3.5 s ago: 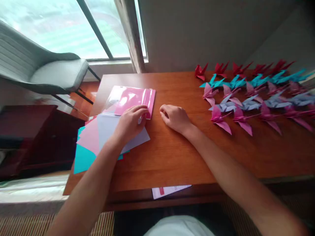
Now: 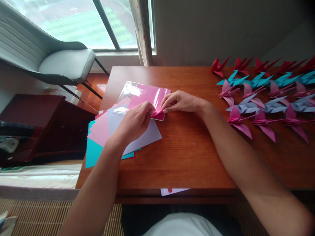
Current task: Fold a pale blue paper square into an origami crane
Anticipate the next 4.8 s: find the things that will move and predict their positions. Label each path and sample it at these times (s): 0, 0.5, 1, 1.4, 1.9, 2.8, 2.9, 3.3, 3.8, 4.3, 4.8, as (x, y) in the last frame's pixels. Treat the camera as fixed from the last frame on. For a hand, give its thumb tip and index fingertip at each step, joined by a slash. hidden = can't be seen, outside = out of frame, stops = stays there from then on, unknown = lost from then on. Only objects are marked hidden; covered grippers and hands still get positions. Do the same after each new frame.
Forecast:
stack of magenta paper squares: (157, 112) (158, 111) (159, 104) (179, 102) (182, 113) (175, 136) (176, 136) (177, 136) (176, 133) (171, 133) (155, 137)
left hand: (151, 113)/(153, 114) (149, 111)/(152, 114) (148, 108)/(150, 110) (150, 109)/(153, 109) (148, 104)/(169, 113) (164, 130)/(162, 133) (164, 131)/(163, 134) (163, 129)/(161, 137) (158, 126)/(155, 137) (160, 138)/(163, 130) unknown
right hand: (163, 113)/(163, 114) (160, 108)/(160, 110) (165, 106)/(163, 107) (202, 105)/(200, 104) (214, 96)/(217, 101) (194, 123)/(194, 125) (195, 123)/(193, 124) (196, 123)/(194, 125) (194, 125)/(190, 120) (190, 134)/(188, 128) (183, 129)/(178, 124)

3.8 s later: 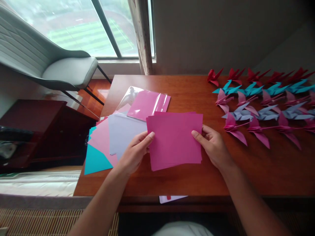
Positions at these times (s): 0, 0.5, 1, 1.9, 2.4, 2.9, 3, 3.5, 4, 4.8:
clear plastic paper packet: (144, 104) (144, 104) (144, 104) (143, 102) (142, 98) (136, 92) (136, 92) (134, 93) stops
stack of magenta paper squares: (175, 140) (169, 140) (155, 144) (129, 151) (135, 131) (138, 133) stops
magenta paper square: (149, 105) (149, 105) (149, 105) (149, 103) (149, 99) (144, 93) (143, 93) (141, 93) (145, 94) (152, 92)
left hand: (158, 134)/(155, 144) (160, 145)/(162, 137) unknown
right hand: (192, 132)/(188, 127) (188, 142)/(185, 135) (181, 136)/(176, 131) (157, 109)/(155, 111) (158, 103)/(154, 104) (154, 104)/(148, 104) (154, 103)/(148, 103) (162, 106)/(151, 93) (157, 104)/(154, 104) (166, 94)/(165, 95)

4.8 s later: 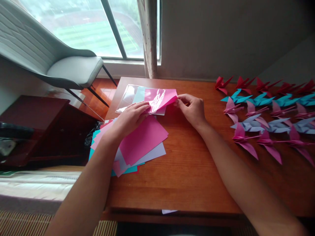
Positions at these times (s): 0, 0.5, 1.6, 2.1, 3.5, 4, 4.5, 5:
magenta paper square: (160, 98) (187, 94) (138, 138) (137, 140) (143, 136) stops
pale blue paper square: (140, 94) (140, 94) (150, 94) (152, 96) (155, 99) (177, 116) (194, 149) (197, 159)
left hand: (147, 114)/(153, 108) (146, 114)/(152, 108) (143, 104)/(146, 107) (146, 108)/(149, 105) (147, 113)/(153, 109) (145, 110)/(150, 106) (148, 112)/(154, 100) (182, 181)/(192, 174)
right hand: (175, 100)/(173, 101) (204, 94)/(203, 94) (162, 133)/(159, 134) (156, 134)/(154, 132) (173, 107)/(168, 109) (192, 132)/(190, 132) (212, 172)/(204, 172) (211, 185)/(206, 185)

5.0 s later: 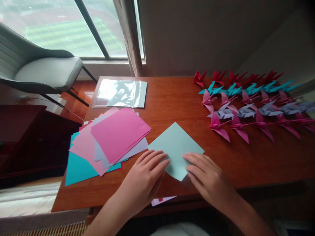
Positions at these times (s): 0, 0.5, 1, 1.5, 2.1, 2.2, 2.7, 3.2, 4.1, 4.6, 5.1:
pale blue paper square: (176, 149) (176, 146) (174, 146) (175, 146) (177, 146) (177, 147) (176, 149) (177, 149) (177, 153) (183, 161) (181, 157)
left hand: (163, 171)/(172, 163) (165, 172)/(173, 158) (174, 187)/(189, 168) (184, 182)/(192, 163) (185, 184)/(192, 165) (185, 183)/(191, 164) (189, 179)/(189, 156) (190, 176)/(189, 154) (190, 177)/(189, 155) (179, 155)/(180, 144) (176, 146)/(176, 148)
right hand: (191, 171)/(186, 172) (194, 164)/(190, 165) (189, 151)/(185, 148) (187, 151)/(182, 146) (193, 141)/(184, 132) (193, 142)/(183, 133) (191, 145)/(182, 136) (189, 140)/(181, 135) (181, 139)/(180, 139) (180, 147)/(177, 149) (181, 144)/(182, 143)

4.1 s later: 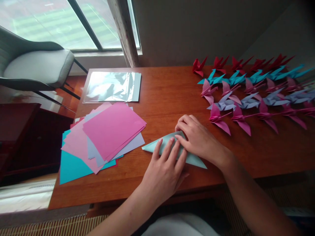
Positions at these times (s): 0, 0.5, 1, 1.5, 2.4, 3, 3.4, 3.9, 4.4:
pale blue paper square: (174, 148) (180, 157) (177, 152) stops
left hand: (187, 172)/(187, 150) (175, 150)/(176, 139) (172, 142)/(173, 144) stops
right hand: (178, 133)/(177, 134) (176, 142)/(173, 145) (178, 139)/(178, 138) (179, 140)/(178, 144) stops

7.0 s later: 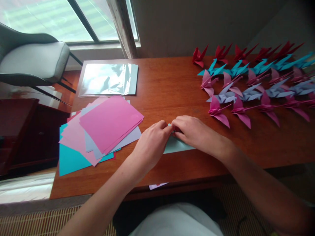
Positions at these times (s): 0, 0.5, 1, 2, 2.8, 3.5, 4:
left hand: (169, 133)/(173, 131) (171, 139)/(174, 134) (171, 147)/(175, 135) (168, 139)/(175, 135) (186, 158)/(178, 139) (193, 174)/(179, 144) (198, 186)/(181, 148)
right hand: (174, 131)/(175, 132) (174, 139)/(174, 135) (177, 143)/(173, 136) (173, 138)/(173, 134) (173, 132)/(173, 132) stops

